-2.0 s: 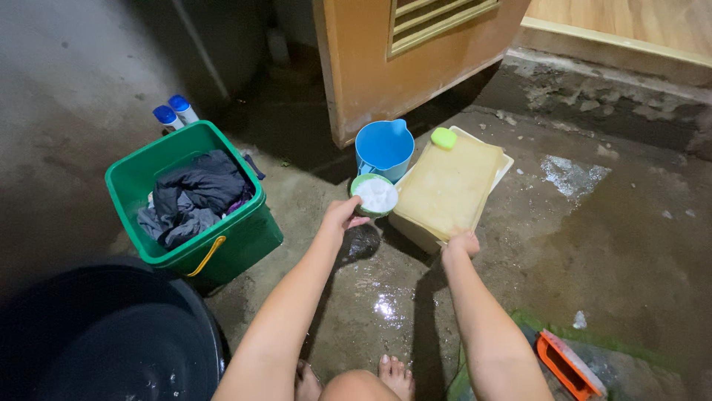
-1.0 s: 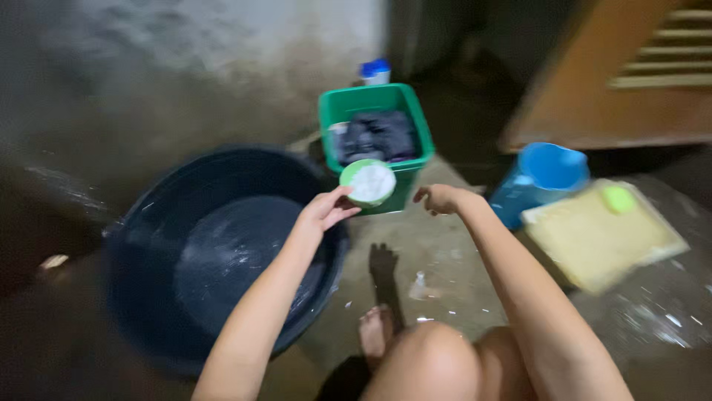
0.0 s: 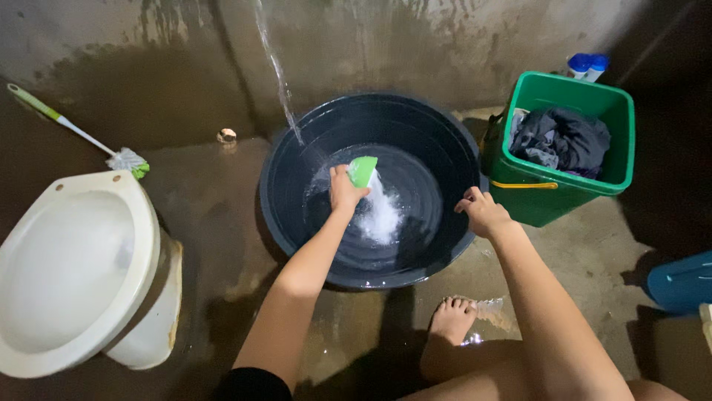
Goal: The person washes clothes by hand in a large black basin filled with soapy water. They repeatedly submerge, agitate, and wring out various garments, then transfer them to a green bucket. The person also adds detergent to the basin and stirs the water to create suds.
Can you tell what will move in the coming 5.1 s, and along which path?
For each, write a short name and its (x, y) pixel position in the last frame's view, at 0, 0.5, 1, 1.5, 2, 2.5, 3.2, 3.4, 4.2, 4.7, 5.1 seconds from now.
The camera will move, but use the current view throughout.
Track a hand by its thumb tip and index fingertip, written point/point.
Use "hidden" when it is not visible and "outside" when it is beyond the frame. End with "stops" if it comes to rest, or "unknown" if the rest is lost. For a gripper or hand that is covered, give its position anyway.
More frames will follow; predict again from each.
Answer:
small green scoop bowl: (363, 170) (358, 175) (351, 172) (496, 185) (708, 299) outside outside outside hidden hidden hidden
yellowish plastic lid: (708, 327) (708, 327) (708, 327) (708, 327) (708, 327) outside outside outside outside outside outside
left hand: (369, 190)/(346, 168) (362, 194)/(341, 171) (350, 184)/(347, 184) (480, 200)/(480, 201) (683, 300)/(675, 296) (706, 310)/(698, 310) outside outside outside outside/(691, 254) (544, 168)/(538, 172)
right hand: (476, 220)/(458, 212) (483, 223)/(463, 219) (480, 221)/(463, 217) (575, 240)/(561, 233) outside outside outside outside outside outside (577, 227)/(565, 201)

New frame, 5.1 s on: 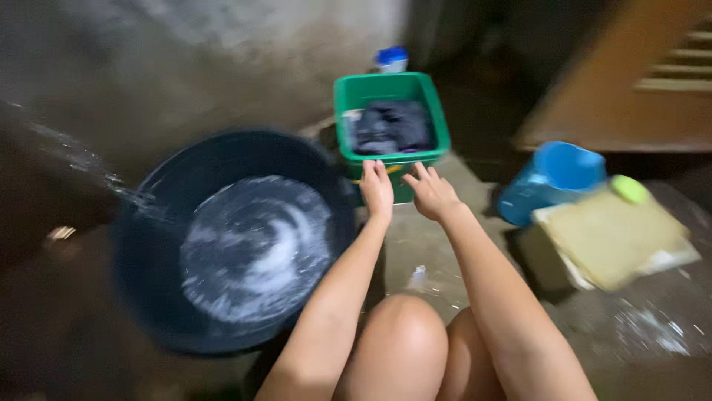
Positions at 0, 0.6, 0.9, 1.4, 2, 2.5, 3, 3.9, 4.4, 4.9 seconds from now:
left hand: (379, 162)/(377, 167) (285, 271)/(288, 257) (275, 241)/(258, 237) (268, 251)/(251, 245) (279, 243)/(270, 238) (277, 228)/(263, 224) (318, 245)/(322, 241) (238, 243)/(234, 239) (263, 254)/(254, 247) (295, 264)/(285, 250)
right hand: (421, 200)/(404, 182) (317, 228)/(305, 223) (318, 239)/(311, 233) (314, 233)/(307, 226) (313, 234)/(305, 234) (313, 229)/(308, 232) (315, 229)/(310, 231) stops

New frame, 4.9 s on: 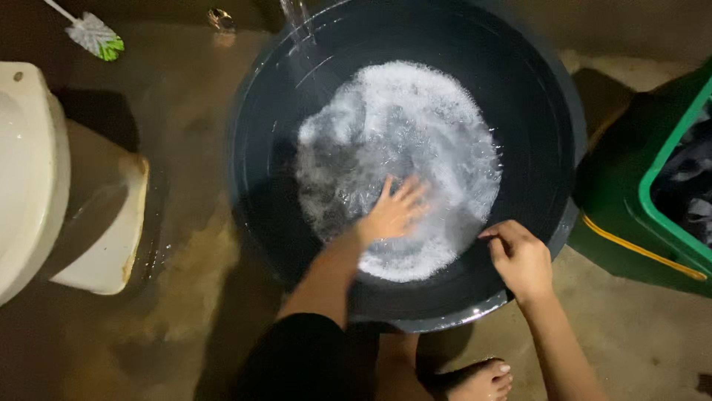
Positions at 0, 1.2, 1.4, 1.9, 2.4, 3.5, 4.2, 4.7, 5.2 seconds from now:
left hand: (418, 222)/(419, 197) (439, 179)/(430, 162) (464, 209)/(469, 191) (423, 207)/(424, 183) (405, 180)/(387, 166) (437, 208)/(431, 186) (380, 177)/(365, 175) (377, 186)/(360, 173) (414, 201)/(414, 183)
right hand: (496, 239)/(486, 233) (502, 236)/(494, 233) (505, 236)/(497, 232) (505, 231)/(497, 229) (510, 233)/(501, 231) (513, 240)/(523, 201) (507, 238)/(510, 212) (504, 236)/(508, 219) (503, 232)/(501, 224)

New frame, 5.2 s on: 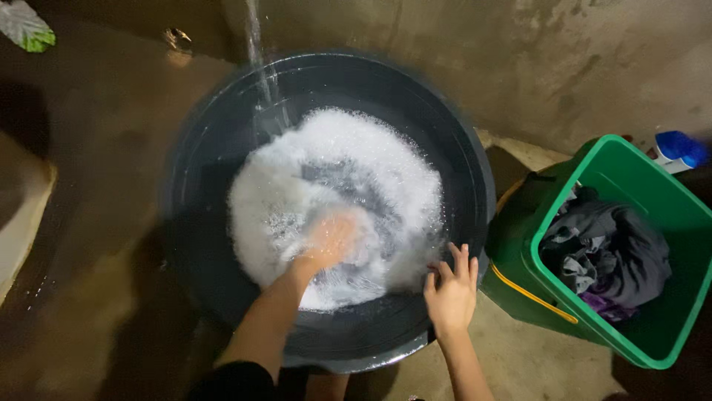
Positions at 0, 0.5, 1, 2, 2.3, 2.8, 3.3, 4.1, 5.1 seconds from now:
left hand: (358, 241)/(358, 224) (364, 264)/(376, 256) (373, 249)/(377, 227) (314, 220)/(311, 218) unknown
right hand: (433, 273)/(432, 266) (436, 273)/(435, 268) (440, 273)/(437, 270) (444, 271)/(441, 270) (443, 272)/(439, 269) (446, 273)/(443, 271) stops

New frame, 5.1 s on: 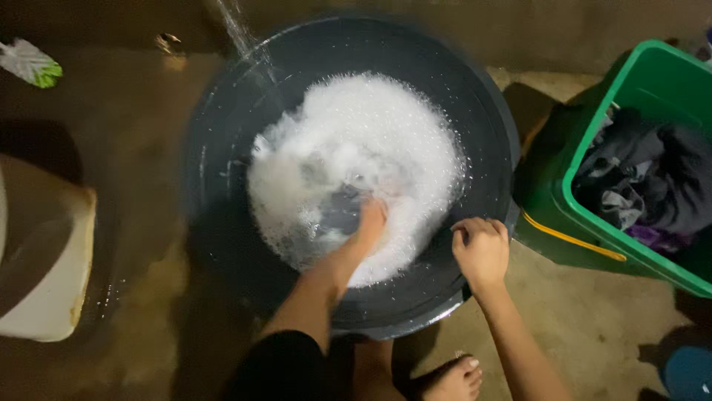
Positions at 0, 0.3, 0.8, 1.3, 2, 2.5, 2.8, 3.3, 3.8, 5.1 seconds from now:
dark gray clothes: (647, 173) (647, 173) (647, 173) (647, 173) (647, 173) (647, 173) (647, 173) (647, 173) (647, 173) (560, 119)
right hand: (462, 230)/(457, 231) (462, 231)/(457, 232) (461, 230)/(459, 229) (466, 232)/(455, 230) (464, 230)/(457, 230) (461, 231)/(457, 231) (464, 231)/(460, 231) (466, 233)/(462, 233) (468, 238)/(463, 232) (619, 203)/outside

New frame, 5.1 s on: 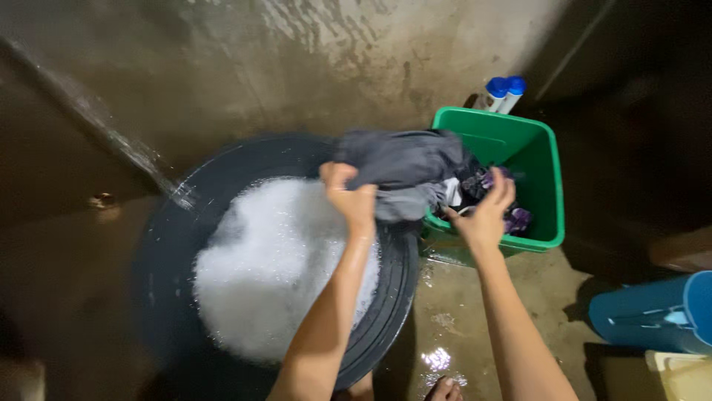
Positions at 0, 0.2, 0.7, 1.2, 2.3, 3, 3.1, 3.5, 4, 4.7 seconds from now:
green bucket with yellow handle: (495, 184) (495, 184) (495, 179) (483, 182) (498, 184) (498, 189) (492, 196) (490, 200) (494, 208) (494, 206)
dark gray clothes: (398, 169) (335, 177) (280, 217) (280, 217) (280, 217) (280, 217) (280, 217) (280, 217) hidden hidden
black, white and purple clothes: (489, 198) (489, 198) (489, 198) (482, 191) (326, 146) (331, 194) stops
beige and maroon clothes: hidden (439, 147) (439, 147) (439, 147) (439, 147) (439, 147) (439, 147) (457, 201) (455, 154) (331, 235)
left hand: (365, 181)/(354, 180) (280, 200)/(267, 192) (365, 176)/(358, 158) (455, 200)/(478, 171) (292, 135)/(280, 123) (479, 214)/(506, 181) (470, 225)/(508, 198) (475, 228)/(475, 219) (436, 134)/(422, 126) (355, 216)/(352, 210)
right hand: (445, 210)/(498, 167) (404, 204)/(412, 171) (449, 200)/(456, 200) (443, 204)/(455, 209) (389, 224)/(405, 174) (466, 231)/(483, 242) (467, 235)/(483, 247) (483, 229)/(481, 236) (484, 239)/(485, 238) (485, 238)/(483, 236)

